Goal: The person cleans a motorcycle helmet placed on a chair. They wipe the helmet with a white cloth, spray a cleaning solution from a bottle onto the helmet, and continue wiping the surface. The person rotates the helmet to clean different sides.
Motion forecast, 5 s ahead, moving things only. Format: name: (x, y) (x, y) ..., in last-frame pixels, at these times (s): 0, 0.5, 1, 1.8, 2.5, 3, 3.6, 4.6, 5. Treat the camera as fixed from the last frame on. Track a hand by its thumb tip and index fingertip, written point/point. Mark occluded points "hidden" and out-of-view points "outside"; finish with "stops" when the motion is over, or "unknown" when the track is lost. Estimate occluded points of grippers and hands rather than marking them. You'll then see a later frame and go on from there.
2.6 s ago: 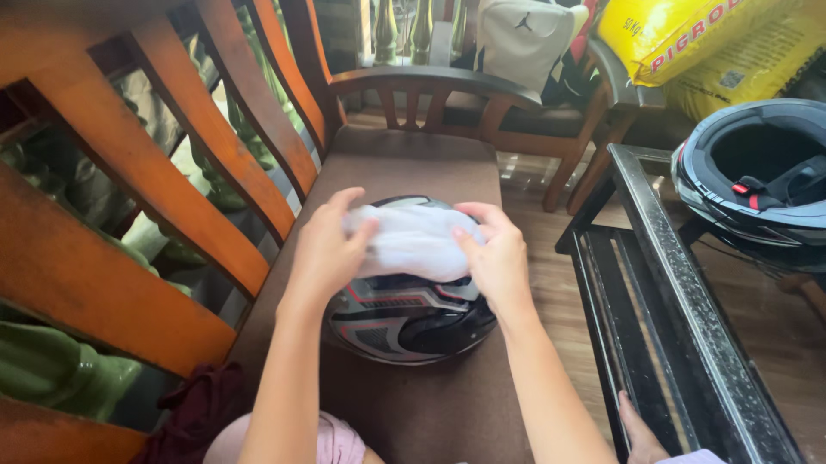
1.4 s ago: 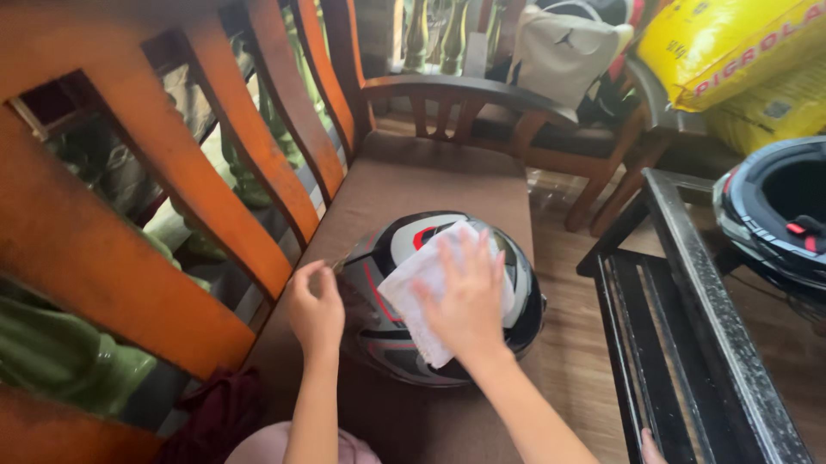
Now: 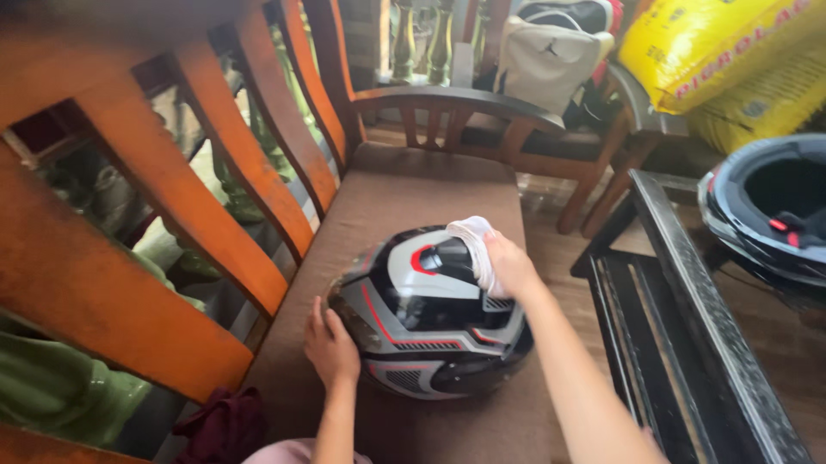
black and gray helmet with red stripes and clear visor: (430, 312) (434, 310) (427, 305) (446, 308) (435, 294) (442, 283) (443, 284) (452, 273) (456, 278)
white cloth: (480, 254) (491, 317) (475, 241) (530, 348) (503, 253) (434, 283) (472, 268) (412, 294) (481, 299)
left hand: (330, 312)/(317, 298) (328, 305)/(315, 293) (328, 301)/(315, 292) (359, 292)/(345, 270) (350, 252)/(335, 249) (345, 249)/(332, 245) (334, 269)/(336, 265) (342, 312)/(350, 300) (348, 303)/(347, 301)
right hand: (486, 243)/(485, 232) (483, 319)/(510, 283) (479, 227)/(478, 232) (527, 344)/(547, 312) (504, 238)/(491, 249) (407, 289)/(427, 248) (458, 266)/(467, 227) (382, 315)/(373, 276) (470, 315)/(469, 277)

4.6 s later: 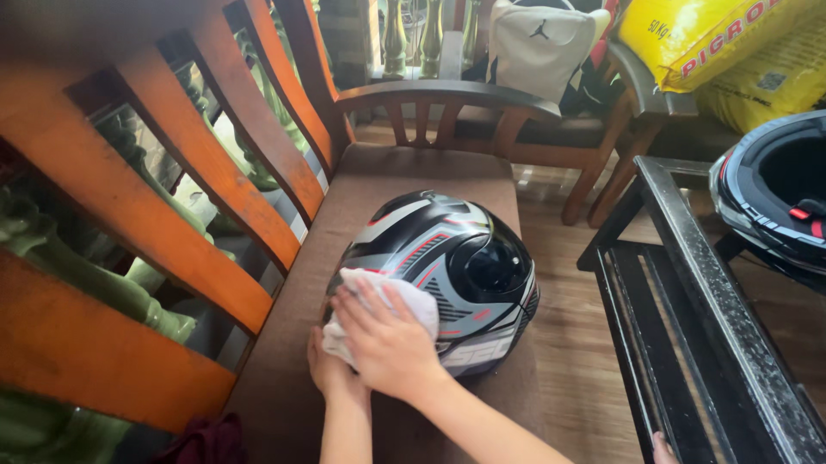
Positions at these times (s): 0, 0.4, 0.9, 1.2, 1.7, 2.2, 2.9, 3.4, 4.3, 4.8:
black and gray helmet with red stripes and clear visor: (432, 284) (438, 288) (421, 282) (409, 280) (404, 281) (418, 279) (435, 290) (440, 293) (447, 287) (439, 293)
white cloth: (382, 313) (460, 314) (465, 298) (442, 231) (477, 225) (459, 323) (469, 231) (449, 255) (450, 317) (470, 237)
left hand: (317, 329)/(328, 314) (324, 319)/(327, 315) (335, 275)/(307, 278) (323, 278)/(308, 289) (324, 282)/(304, 289) (352, 292)/(316, 294) (398, 307)/(347, 299) (398, 319)/(356, 300) (386, 324)/(349, 304) (393, 319)/(353, 301)
right hand: (349, 338)/(337, 296) (449, 332)/(445, 291) (456, 306)/(464, 261) (435, 214)/(439, 189) (486, 208)/(489, 201) (438, 323)/(473, 288) (440, 215)/(456, 200) (426, 255)/(427, 217) (423, 330)/(437, 282) (462, 211)/(475, 194)

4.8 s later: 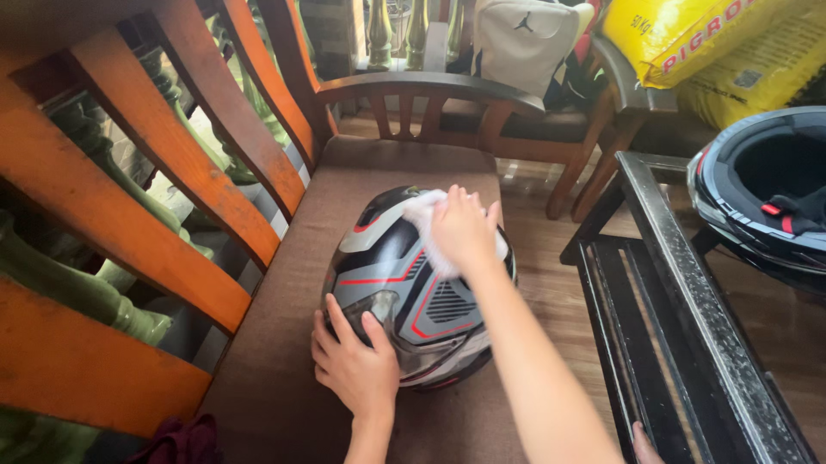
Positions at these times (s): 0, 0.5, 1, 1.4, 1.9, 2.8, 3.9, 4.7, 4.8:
black and gray helmet with red stripes and clear visor: (417, 289) (415, 287) (432, 305) (431, 306) (445, 309) (416, 286) (436, 305) (445, 303) (444, 302)
white cloth: (449, 232) (436, 265) (468, 239) (481, 251) (449, 342) (394, 237) (376, 353) (390, 252) (370, 281)
left hand: (369, 316)/(328, 297) (378, 325)/(332, 303) (421, 353)/(372, 327) (428, 359)/(379, 330) (414, 389)/(361, 361) (360, 356)/(355, 351) (315, 395)/(363, 361) (324, 400)/(372, 363) (315, 408)/(370, 368)
right hand: (441, 205)/(455, 189) (407, 264)/(430, 225) (469, 208)/(467, 205) (475, 223)/(495, 208) (424, 362)/(426, 309) (345, 249)/(345, 225) (337, 389)/(327, 343) (352, 296)/(361, 277) (331, 331)/(341, 318)

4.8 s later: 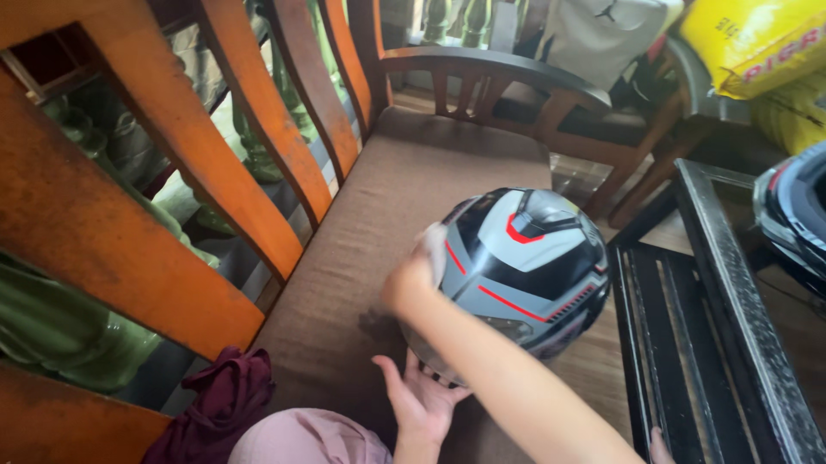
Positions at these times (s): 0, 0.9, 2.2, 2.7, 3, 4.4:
black and gray helmet with red stripes and clear visor: (506, 284) (524, 286) (520, 291) (504, 287) (496, 291) (518, 293)
white cloth: (432, 254) (519, 331) (508, 280) (563, 255) (536, 209) (555, 318)
left hand: (375, 364)/(423, 337) (425, 308)/(410, 284) (435, 308)/(427, 282) (433, 302)/(426, 278) (433, 307)/(425, 280) (424, 301)/(421, 276)
right hand: (392, 296)/(399, 286) (492, 345)/(491, 303) (481, 280)/(488, 242) (571, 229)/(576, 209) (537, 195)/(536, 203) (547, 320)/(584, 291)

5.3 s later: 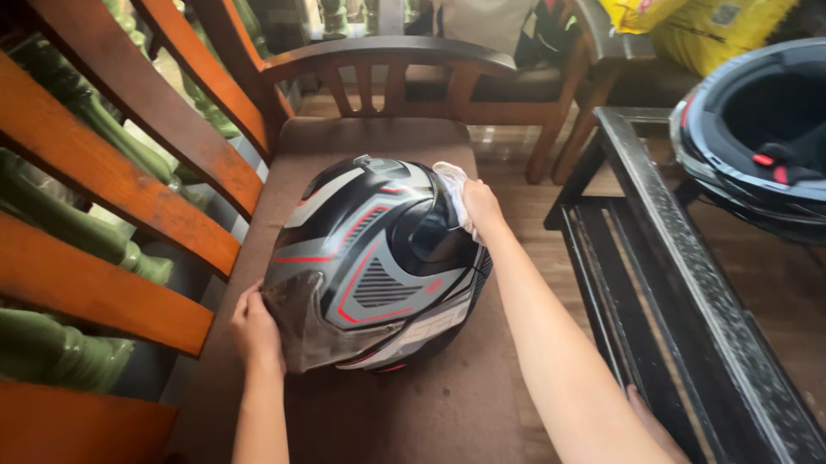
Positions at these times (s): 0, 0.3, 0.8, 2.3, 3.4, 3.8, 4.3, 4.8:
black and gray helmet with red stripes and clear visor: (374, 264) (365, 257) (379, 258) (387, 309) (395, 304) (384, 309) (378, 334) (379, 322)
white cloth: (456, 197) (457, 189) (483, 205) (349, 343) (420, 189) (436, 204) (379, 337) (384, 287)
left hand: (252, 293)/(265, 280) (239, 280)/(256, 282) (248, 277)/(276, 271) (287, 300)/(268, 277) (313, 318)/(292, 292) (305, 331)/(285, 306) (282, 356)/(268, 327) (423, 309)/(411, 269)
right hand: (468, 180)/(462, 190) (460, 179)/(453, 191) (474, 203)/(473, 212) (319, 367)/(321, 306) (413, 192)/(417, 192) (428, 187)/(435, 185) (344, 354)/(370, 292) (431, 304)/(427, 261)

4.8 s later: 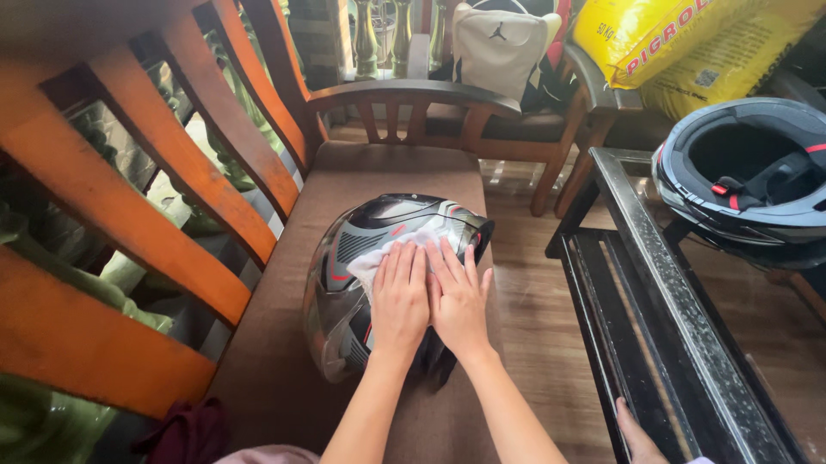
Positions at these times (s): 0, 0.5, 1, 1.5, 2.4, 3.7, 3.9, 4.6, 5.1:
black and gray helmet with red stripes and clear visor: (392, 286) (399, 277) (389, 269) (393, 283) (392, 289) (385, 288) (384, 275) (389, 251) (394, 244)
white cloth: (398, 260) (413, 248) (411, 228) (415, 250) (443, 235) (396, 314) (402, 279) (430, 224) (426, 255)
left hand: (426, 276)/(419, 246) (461, 278)/(444, 228) (461, 255)/(442, 207) (460, 279)/(430, 225) (474, 244)/(472, 219) (339, 347)/(318, 306) (343, 312)/(326, 281) (375, 250)/(364, 228) (380, 252)/(373, 228)
right hand: (432, 277)/(431, 244) (460, 242)/(450, 222) (459, 203)/(438, 197) (489, 227)/(488, 231) (471, 251)/(449, 248) (365, 341)/(377, 296) (369, 302)/(375, 263) (396, 224)/(400, 195) (403, 247)/(401, 235)

